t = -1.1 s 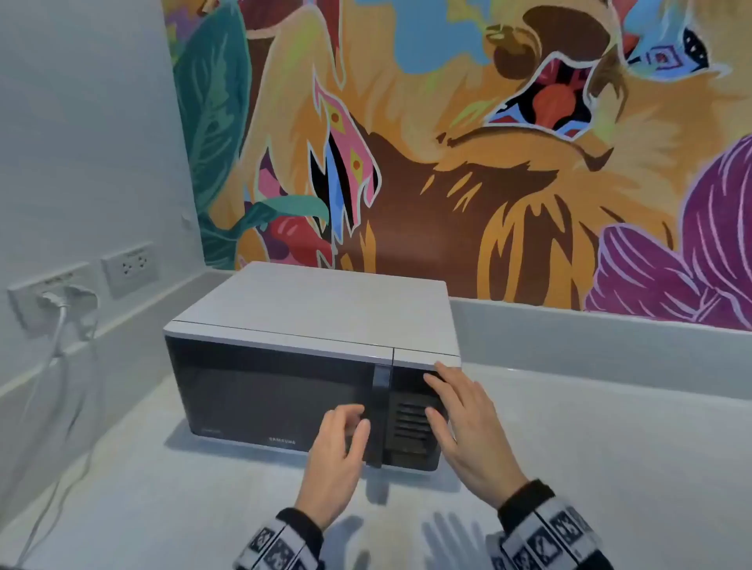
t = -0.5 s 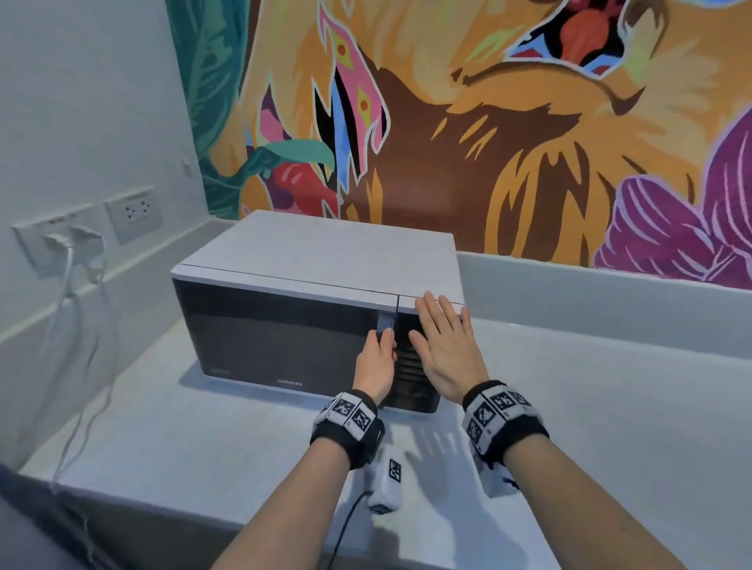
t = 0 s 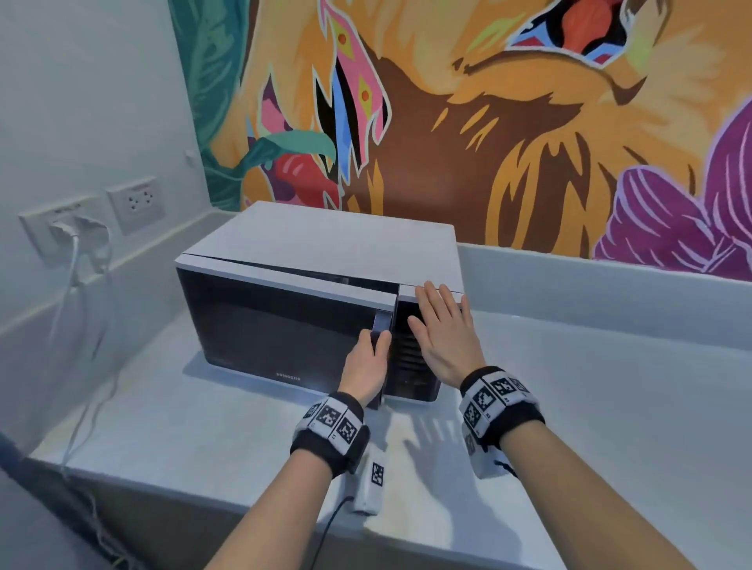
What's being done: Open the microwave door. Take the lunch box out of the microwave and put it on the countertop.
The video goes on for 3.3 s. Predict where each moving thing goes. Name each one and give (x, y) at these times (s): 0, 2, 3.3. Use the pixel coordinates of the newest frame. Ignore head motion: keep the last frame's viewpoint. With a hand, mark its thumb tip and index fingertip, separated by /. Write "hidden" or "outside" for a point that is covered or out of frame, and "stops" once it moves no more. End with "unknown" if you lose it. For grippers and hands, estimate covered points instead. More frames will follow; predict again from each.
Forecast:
black microwave door: (286, 329) (136, 381) (136, 381)
clear lidded lunch box: hidden (314, 320) (555, 473)
left hand: (388, 332)/(387, 343) (282, 310)/(280, 311) (534, 470)/(497, 424)
right hand: (415, 315)/(419, 286) (342, 321)/(331, 321) (600, 483)/(593, 477)

